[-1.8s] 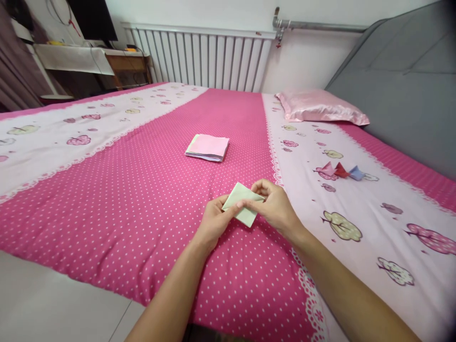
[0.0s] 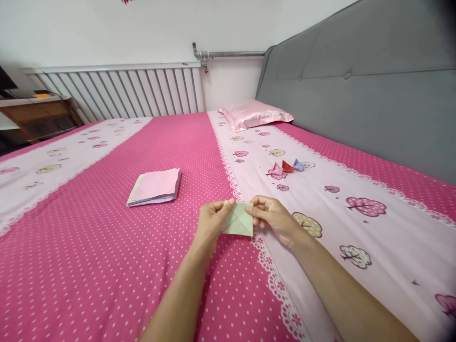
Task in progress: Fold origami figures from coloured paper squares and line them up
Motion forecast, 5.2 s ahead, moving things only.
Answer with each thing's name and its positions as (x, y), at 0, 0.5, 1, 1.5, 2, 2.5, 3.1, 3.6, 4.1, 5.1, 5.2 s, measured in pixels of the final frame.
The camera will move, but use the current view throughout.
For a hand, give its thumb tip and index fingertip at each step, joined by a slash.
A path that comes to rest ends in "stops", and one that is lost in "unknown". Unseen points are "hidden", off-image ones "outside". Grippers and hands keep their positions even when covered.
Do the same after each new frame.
light green origami paper: (239, 219) (233, 195) (238, 201) (237, 203) (236, 205) (238, 205) (239, 207) (238, 210) (233, 221) (229, 218) (229, 219)
left hand: (238, 199)/(239, 211) (236, 203)/(233, 208) (236, 207)/(236, 213) (221, 200)/(232, 198) (221, 200)/(232, 200) (229, 211)/(237, 204) (236, 202)/(237, 195) (239, 204)/(238, 201) (232, 198)/(234, 214) (231, 203)/(231, 201) (232, 205)/(233, 202)
right hand: (245, 207)/(250, 210) (239, 207)/(239, 207) (244, 204)/(244, 199) (252, 208)/(245, 197) (249, 206)/(244, 200) (246, 205)/(243, 202) (244, 204)/(244, 205) (242, 207)/(242, 204) (241, 206)/(235, 211) (237, 216)/(235, 198) (237, 217)/(235, 201)

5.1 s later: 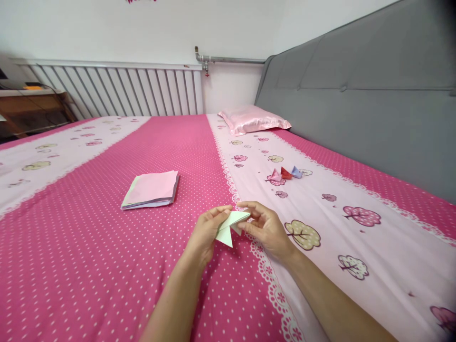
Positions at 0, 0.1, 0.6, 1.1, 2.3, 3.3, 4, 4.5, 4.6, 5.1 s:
light green origami paper: (230, 226) (230, 227) (237, 219) (230, 210) (239, 212) (243, 225) (242, 225) (238, 220) (238, 212) (241, 211)
left hand: (232, 210)/(233, 207) (234, 212)/(234, 209) (227, 201)/(239, 218) (245, 215)/(245, 217) (238, 211)/(232, 217) (243, 215)/(235, 209) (236, 208)/(235, 224) (242, 212)/(239, 217) (248, 220)/(244, 219) (238, 209)/(234, 208)
right hand: (239, 224)/(237, 205) (239, 225)/(237, 209) (242, 220)/(244, 218) (243, 215)/(247, 218) (247, 211)/(245, 209) (243, 216)/(239, 218) (242, 217)/(242, 221) (242, 217)/(242, 218) (243, 215)/(243, 217) (247, 214)/(239, 212)

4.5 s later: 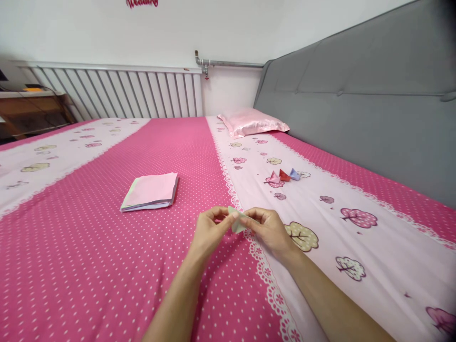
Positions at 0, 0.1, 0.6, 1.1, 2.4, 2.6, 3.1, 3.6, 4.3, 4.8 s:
light green origami paper: (237, 221) (237, 214) (240, 213) (241, 219) (247, 220) (240, 216) (243, 216) (245, 223) (249, 224) (240, 212)
left hand: (241, 214)/(238, 219) (247, 222)/(243, 220) (237, 210)/(233, 210) (235, 210)/(237, 214) (251, 216)/(257, 220) (242, 215)/(247, 210) (247, 216)/(254, 215) (260, 230)/(261, 233) (263, 235)/(258, 239) (248, 219)/(250, 216)
right hand: (241, 219)/(241, 220) (242, 217)/(242, 218) (245, 215)/(238, 214) (247, 211)/(241, 218) (251, 218)/(238, 205) (247, 226)/(235, 205) (241, 222)/(238, 202) (246, 212)/(247, 222) (252, 209)/(259, 227) (257, 203)/(243, 209)

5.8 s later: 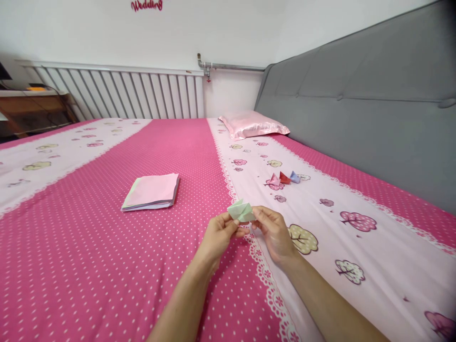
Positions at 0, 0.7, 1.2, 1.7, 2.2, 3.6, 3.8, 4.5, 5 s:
light green origami paper: (242, 212) (242, 211) (240, 229) (232, 228) (235, 230) (240, 225) (241, 228) (238, 224) (230, 217)
left hand: (247, 220)/(249, 214) (247, 217)/(249, 214) (245, 218)/(247, 223) (234, 215)/(237, 222) (238, 218)/(239, 231) (245, 222)/(241, 232) (245, 224)/(238, 236) (243, 219)/(241, 224) (242, 215)/(237, 224)
right hand: (254, 209)/(249, 217) (250, 211)/(248, 203) (243, 218)/(236, 212) (246, 235)/(235, 223) (241, 235)/(233, 231) (244, 221)/(247, 221) (245, 220)/(247, 222) (246, 217)/(248, 220) (236, 232)/(241, 234)

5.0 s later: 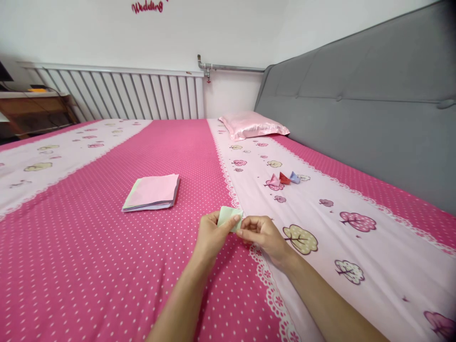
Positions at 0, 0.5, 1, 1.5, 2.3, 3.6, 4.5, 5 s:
light green origami paper: (230, 218) (235, 224) (239, 214) (239, 215) (237, 219) (241, 221) (243, 220) (248, 227)
left hand: (242, 215)/(237, 225) (249, 224)/(241, 228) (238, 217)/(229, 214) (242, 223)/(242, 212) (239, 218)/(241, 215) (245, 223)/(244, 224) (239, 212)/(243, 214) (251, 226)/(252, 214)
right hand: (236, 232)/(241, 234) (245, 220)/(251, 217) (248, 214)/(245, 210) (245, 220)/(241, 211) (245, 217)/(239, 213) (247, 215)/(244, 214) (252, 209)/(249, 210) (250, 213)/(246, 212)

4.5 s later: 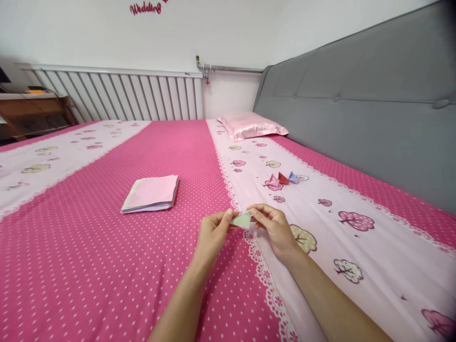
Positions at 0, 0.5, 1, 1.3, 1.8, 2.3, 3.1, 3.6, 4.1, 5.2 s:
left hand: (237, 212)/(242, 214) (250, 227)/(251, 215) (243, 222)/(249, 222) (241, 219)/(252, 225) (243, 220)/(254, 225) (246, 222)/(256, 225) (247, 228)/(257, 223) (244, 224)/(253, 221) (244, 222)/(250, 218) (233, 225)/(243, 208)
right hand: (251, 210)/(247, 210) (249, 214)/(245, 212) (247, 221)/(242, 205) (248, 220)/(242, 206) (249, 218)/(244, 204) (249, 216)/(244, 208) (248, 216)/(248, 210) (246, 217)/(245, 211) (245, 216)/(244, 208) (240, 225)/(238, 218)

